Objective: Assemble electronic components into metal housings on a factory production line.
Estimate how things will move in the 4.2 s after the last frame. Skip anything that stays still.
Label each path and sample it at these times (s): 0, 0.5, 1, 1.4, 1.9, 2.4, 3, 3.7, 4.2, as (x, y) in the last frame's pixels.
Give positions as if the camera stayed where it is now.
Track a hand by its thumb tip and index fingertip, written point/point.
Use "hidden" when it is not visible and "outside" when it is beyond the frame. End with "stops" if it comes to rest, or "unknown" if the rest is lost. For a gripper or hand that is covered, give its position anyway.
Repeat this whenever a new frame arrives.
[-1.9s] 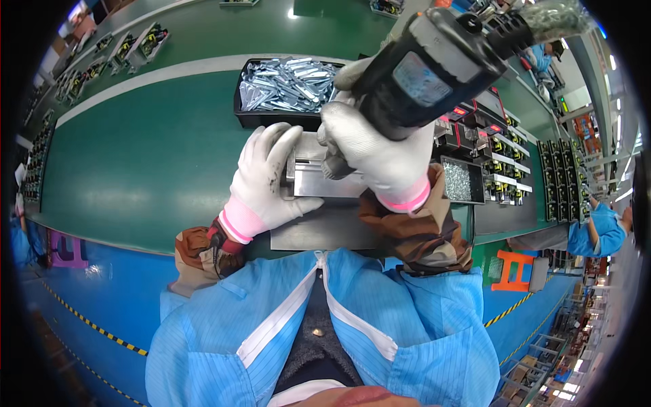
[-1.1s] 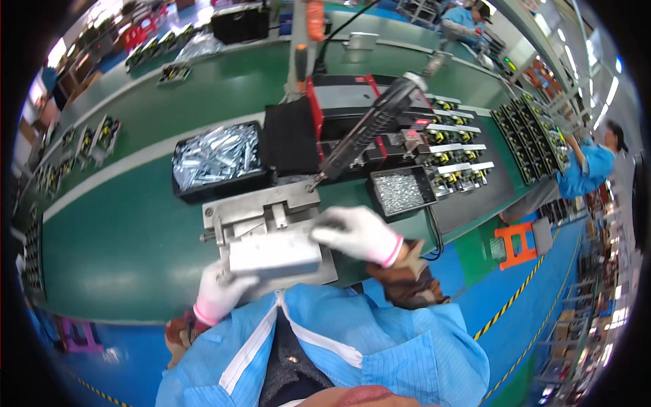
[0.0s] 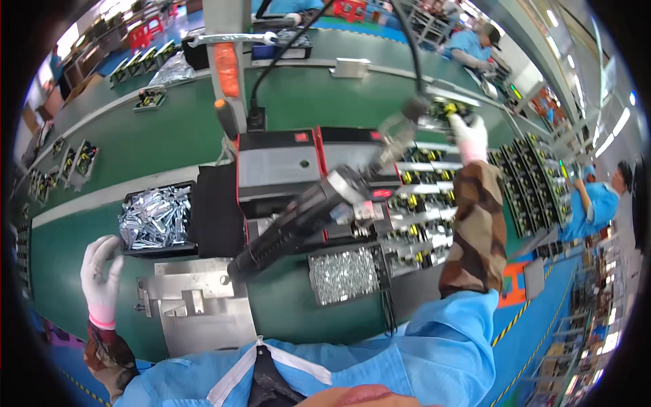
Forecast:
aluminium housing with circuit board: (446, 110) (402, 118) (375, 118) stops
aluminium housing with circuit board: hidden hidden hidden hidden hidden hidden (68, 188) (101, 148) (91, 208)
flat grey cover plate: hidden hidden hidden hidden hidden hidden (61, 189) (73, 196) (80, 199)
small metal clamp strip: hidden hidden hidden (146, 181) (187, 306) (190, 306) (180, 309) stops
left hand: (118, 259)/(114, 239) (97, 271)/(92, 260) (154, 194)/(155, 188) (141, 184)/(141, 176) (182, 313)/(182, 306) (182, 316)/(181, 306) (118, 248)/(112, 234) (95, 150)/(90, 144) (79, 222)/(74, 210)
right hand: (453, 117)/(462, 121) (399, 121)/(400, 117) (445, 170)/(445, 164) (351, 275)/(359, 261) (355, 261)/(361, 256) (367, 258)/(370, 249) (239, 304)/(247, 297) (224, 306)/(233, 300) (212, 298)/(217, 298)

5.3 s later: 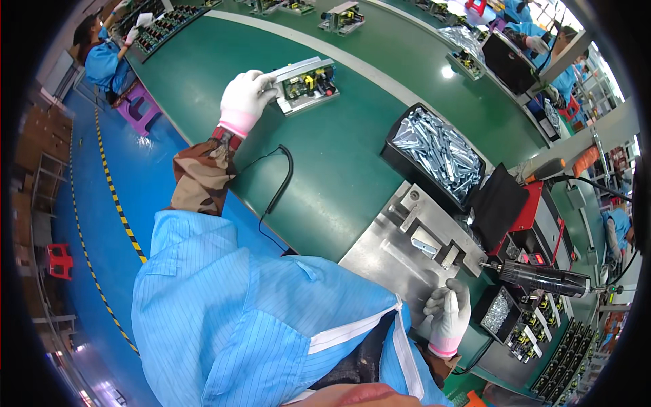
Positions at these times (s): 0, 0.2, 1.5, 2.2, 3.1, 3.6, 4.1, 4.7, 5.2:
black electric screwdriver: (541, 278) (541, 278) (541, 278) (541, 278) (541, 278) (541, 278) (541, 278) (548, 289) (569, 340)
aluminium housing with circuit board: (307, 86) (307, 86) (362, 246) (411, 295) (413, 284) (422, 267) (421, 262) (428, 259) (428, 259)
left hand: (273, 89)/(274, 77) (275, 85)/(277, 75) (334, 221)/(348, 206) (359, 274)/(382, 262) (361, 272)/(377, 261) (375, 273)/(388, 252) (377, 257)/(392, 241) (402, 278)/(434, 238) (402, 264)/(427, 228)
right hand: (450, 289)/(447, 282) (443, 291)/(440, 283) (391, 313)/(429, 293) (394, 309)/(438, 279) (407, 313)/(422, 310) (415, 304)/(426, 302) (416, 299)/(433, 292) (563, 327)/(581, 280) (568, 337)/(581, 326)

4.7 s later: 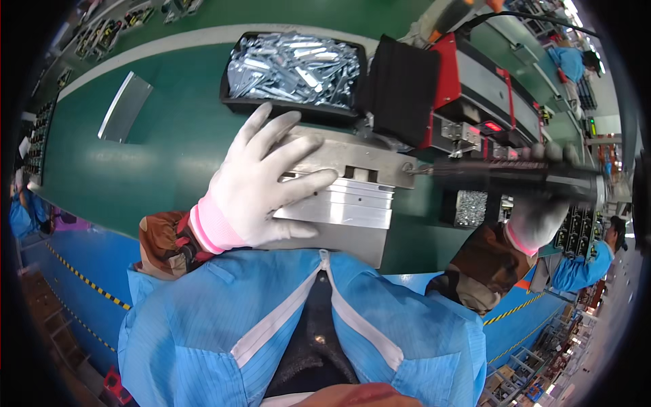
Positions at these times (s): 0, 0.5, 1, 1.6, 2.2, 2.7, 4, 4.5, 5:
black electric screwdriver: (519, 179) (568, 230) (555, 191) (457, 234) (486, 223) (518, 198) (350, 214) (462, 139) (429, 163)
left hand: (313, 237)/(323, 174) (308, 218)/(312, 165) (303, 218)/(318, 168) (308, 218)/(329, 172) (317, 220)/(321, 136) (313, 217)/(307, 139) (315, 217)/(313, 135) (307, 218)/(312, 139) (309, 213)/(314, 140)
right hand: (561, 217)/(564, 145) (572, 220)/(583, 199) (569, 177)/(570, 169) (514, 250)/(542, 136) (446, 192)/(464, 129) (452, 179)/(482, 132) (456, 181)/(405, 19) (339, 138)/(350, 85) (335, 140)/(355, 85)

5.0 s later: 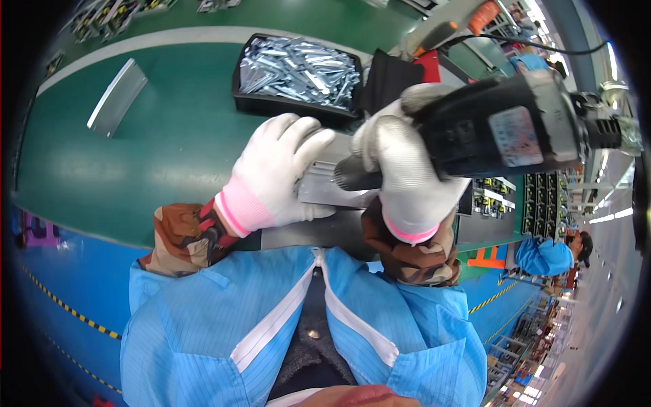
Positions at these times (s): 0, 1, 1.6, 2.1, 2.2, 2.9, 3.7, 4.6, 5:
black electric screwdriver: (463, 137) (469, 131) (486, 153) (486, 148) stops
aluminium housing with circuit board: (338, 187) (338, 187) (338, 187) (382, 190) (405, 186) (486, 85) (531, 142) stops
aluminium housing with circuit board: hidden hidden outside outside outside outside outside (104, 98) (103, 100)
left hand: (319, 204)/(332, 135) (318, 204)/(328, 133) (296, 221)/(287, 182) (336, 219)/(336, 197) (362, 218)/(363, 192) outside outside (99, 108)/(86, 92) (128, 69)/(131, 42)
right hand: (384, 126)/(406, 88) (428, 113)/(426, 90) (479, 137)/(461, 138) (409, 230)/(415, 200) (415, 241)/(431, 198) (502, 90)/(504, 90) (489, 93)/(485, 95) (497, 200)/(495, 189) (429, 188)/(436, 179)

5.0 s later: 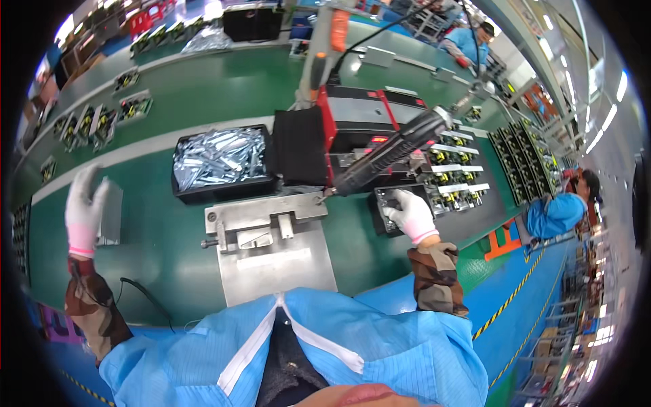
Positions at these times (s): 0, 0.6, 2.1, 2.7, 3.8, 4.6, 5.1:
aluminium housing with circuit board: (134, 107) (134, 107) (134, 107) (134, 107) (168, 91) (261, 286) (280, 263)
left hand: (100, 186)/(96, 164) (211, 140)/(215, 129) (257, 250)/(269, 235) (169, 132)/(164, 119) (189, 102)/(161, 94) (252, 314)/(255, 279) (251, 286)/(253, 265)
right hand: (384, 210)/(390, 198) (383, 198)/(387, 198) (305, 236)/(313, 232) (307, 224)/(303, 247) (310, 236)/(305, 259) (313, 302)/(309, 262) (312, 281)/(318, 256)

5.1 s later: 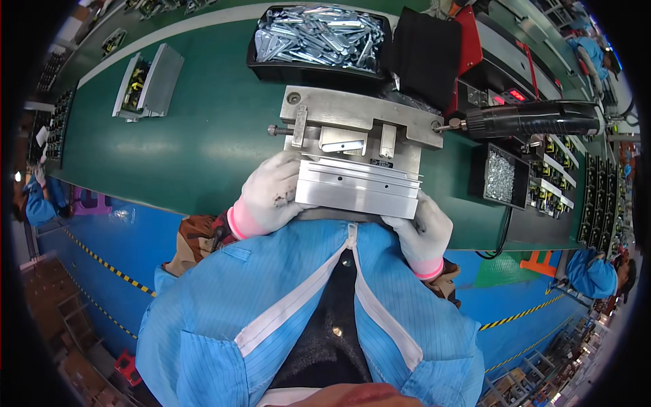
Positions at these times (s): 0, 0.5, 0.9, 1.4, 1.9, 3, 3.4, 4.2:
black electric screwdriver: (531, 119) (531, 119) (531, 119) (564, 142) (594, 186) (497, 110) (520, 114) (572, 119)
aluminium housing with circuit board: (358, 187) (358, 160) stops
left hand: (308, 198)/(320, 175) (321, 185)/(324, 159) (295, 188)/(279, 129) (325, 179)/(322, 97) (331, 183)/(316, 90) (335, 179)/(326, 88) (329, 171)/(333, 91) (334, 180)/(326, 87)
right hand: (381, 218)/(399, 191) (384, 199)/(401, 176) (478, 189)/(487, 170) (557, 185)/(545, 115) (603, 169)/(608, 163) (559, 124)/(536, 26) (473, 108)/(493, 48) (560, 89)/(567, 88)

